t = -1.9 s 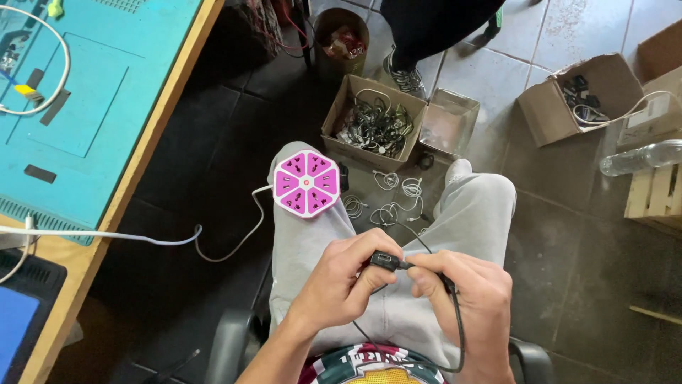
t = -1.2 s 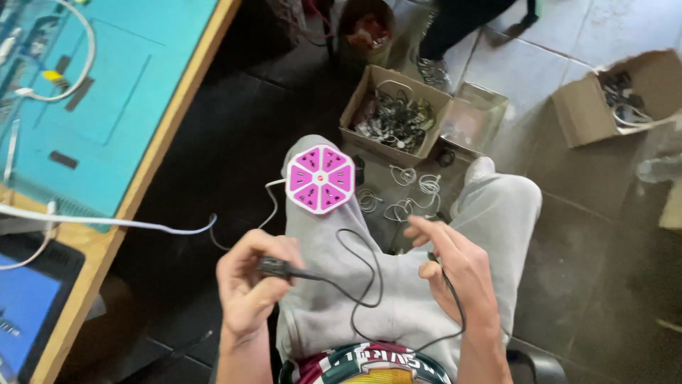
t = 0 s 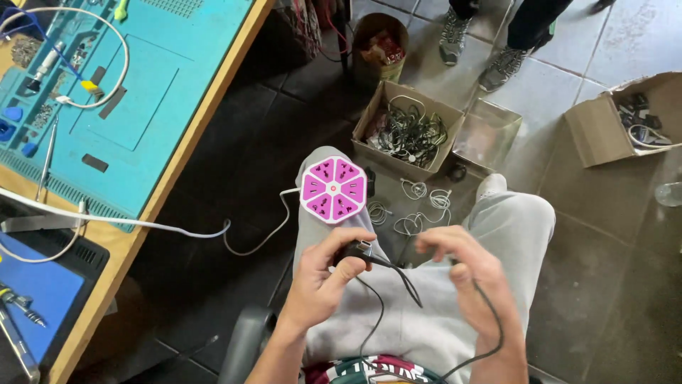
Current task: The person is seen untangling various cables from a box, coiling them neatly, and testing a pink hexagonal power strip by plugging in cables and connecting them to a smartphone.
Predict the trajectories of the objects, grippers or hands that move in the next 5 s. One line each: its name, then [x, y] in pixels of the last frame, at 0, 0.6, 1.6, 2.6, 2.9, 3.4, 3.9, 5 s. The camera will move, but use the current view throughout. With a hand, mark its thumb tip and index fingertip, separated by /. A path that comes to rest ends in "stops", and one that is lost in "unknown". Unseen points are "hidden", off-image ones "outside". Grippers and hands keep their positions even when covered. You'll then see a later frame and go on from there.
black USB tester dongle: [353, 252] [303, 227] [345, 250] [317, 158] [315, 156] [327, 159] [336, 164] [323, 164]
black USB cable: [410, 290] [379, 283] [419, 322] [421, 238] [414, 240] [419, 237] [409, 264] [424, 241]
left hand: [362, 258]/[373, 240] [306, 233]/[295, 217] [326, 237]/[347, 226] [329, 159]/[328, 152] [330, 167]/[311, 136] [333, 161]/[325, 140] [338, 167]/[334, 143] [322, 159]/[320, 144]
right hand: [458, 271]/[419, 241] [396, 266]/[374, 254] [359, 231]/[369, 253] [358, 191]/[355, 197] [348, 185]/[353, 202] [349, 200]/[359, 214] [352, 207]/[354, 217] [358, 205]/[359, 214]

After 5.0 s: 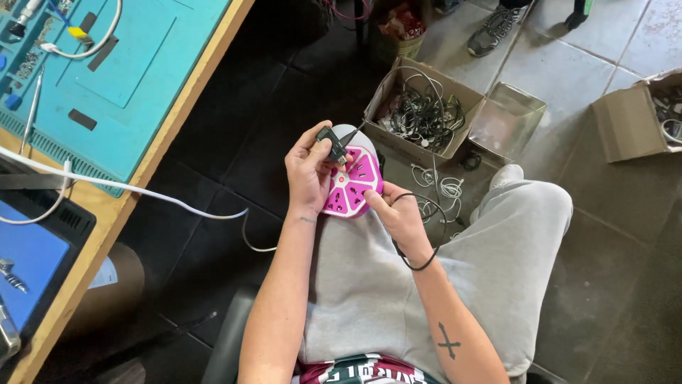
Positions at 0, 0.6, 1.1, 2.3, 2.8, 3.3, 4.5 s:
black USB tester dongle: [331, 146] [342, 151] [340, 153] [339, 175] [348, 181] [333, 180] [108, 87]
black USB cable: [435, 235] [435, 236] [432, 244] [428, 246] [379, 239] [477, 177] [417, 214]
left hand: [330, 140]/[329, 124] [347, 151]/[339, 129] [351, 153]/[343, 130] [341, 180]/[337, 175] [358, 182]/[343, 153] [338, 161]/[340, 151] outside
right hand: [366, 192]/[366, 201] [367, 194]/[368, 204] [365, 194]/[367, 203] [390, 179]/[377, 187] [360, 196]/[357, 178] [409, 184]/[416, 181] [401, 184]/[397, 202]

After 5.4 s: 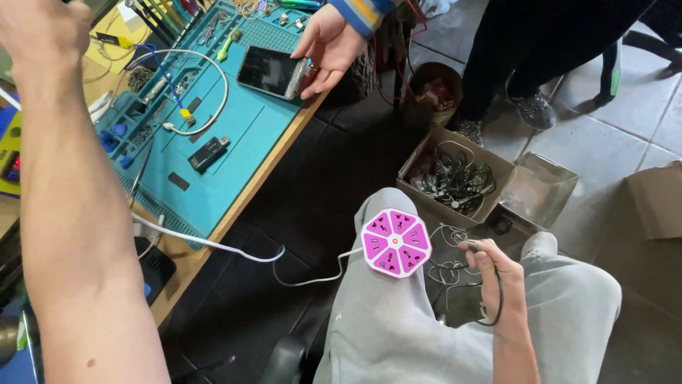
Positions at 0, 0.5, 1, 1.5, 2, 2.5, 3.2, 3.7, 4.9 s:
pink hexagonal power strip: [395, 242] [395, 242] [395, 242] [395, 242] [395, 242] [397, 243] [399, 244] [401, 244] [358, 182]
black USB cable: [498, 293] [509, 370] outside [519, 352] [485, 305] [444, 290] [465, 299] [464, 298] [525, 253]
black wall charger: hidden [450, 307] [458, 317] [468, 295] [413, 210] [406, 210] [392, 223] [391, 229] [350, 172]
left hand: [65, 9]/[62, 6] [442, 332]/[438, 289] [461, 336]/[453, 300] [461, 304]/[465, 283] [403, 217]/[407, 198] [394, 219]/[404, 190] [368, 225]/[395, 216] [378, 229]/[397, 219] [347, 166]/[346, 175]
right hand: [479, 252]/[463, 249] [479, 313]/[467, 309] [495, 323]/[492, 316] [477, 293]/[482, 289] [480, 260]/[477, 236] [427, 257]/[435, 232] [441, 281]/[434, 274] [443, 268]/[434, 262] [498, 210]/[489, 206]

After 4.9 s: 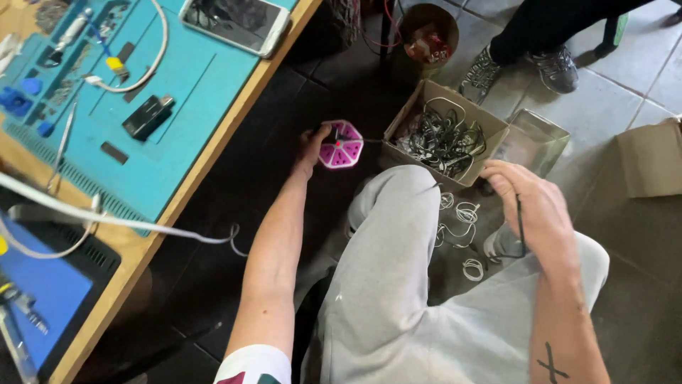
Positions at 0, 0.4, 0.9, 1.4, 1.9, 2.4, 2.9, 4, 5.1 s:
pink hexagonal power strip: [340, 145] [349, 179] stops
black USB cable: [519, 224] [458, 207] [443, 196] [425, 182] [438, 196] [459, 202] [446, 207] hidden [458, 183]
black wall charger: [331, 134] [344, 173] [344, 164] stops
white smartphone: [234, 21] [234, 21] [234, 21] [234, 21] [239, 19] [247, 15] hidden [471, 152] [470, 135]
left hand: [328, 126]/[327, 137] [350, 170]/[347, 165] [335, 157]/[338, 157] [350, 52]/[348, 38] [291, 66]/[257, 15] [267, 46]/[271, 23] [274, 11]/outside [473, 168]/[473, 162] [465, 146]/[461, 144]
right hand: [493, 177]/[483, 172] [502, 183]/[511, 190] [479, 200]/[470, 199] [477, 162]/[465, 162] [481, 195]/[477, 172] [469, 182]/[473, 178] [473, 176]/[467, 176] unknown

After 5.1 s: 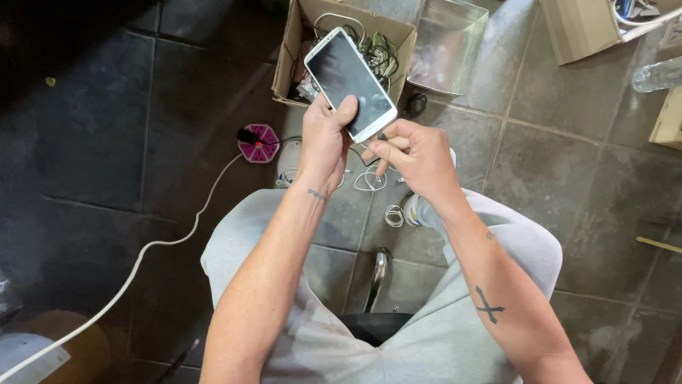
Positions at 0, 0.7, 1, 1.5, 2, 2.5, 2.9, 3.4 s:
black USB cable: [357, 153] [363, 154] [364, 154] [364, 159] [364, 155] [298, 135] [206, 71] [266, 167]
white smartphone: [350, 84] [349, 81] [352, 88] [348, 90] [355, 105] [226, 93] [130, 125] [314, 90]
left hand: [353, 95]/[350, 91] [355, 102]/[346, 95] [359, 99]/[356, 98] [350, 93]/[353, 103] [356, 103]/[361, 111] [266, 91]/[265, 79] [186, 127]/[189, 105] [343, 108]/[321, 80]
right hand: [375, 146]/[374, 143] [383, 142]/[383, 141] [385, 141]/[384, 139] [385, 140]/[375, 134] [377, 147]/[375, 145] [303, 89]/[285, 93] [195, 28]/[181, 33] [300, 119]/[294, 120]

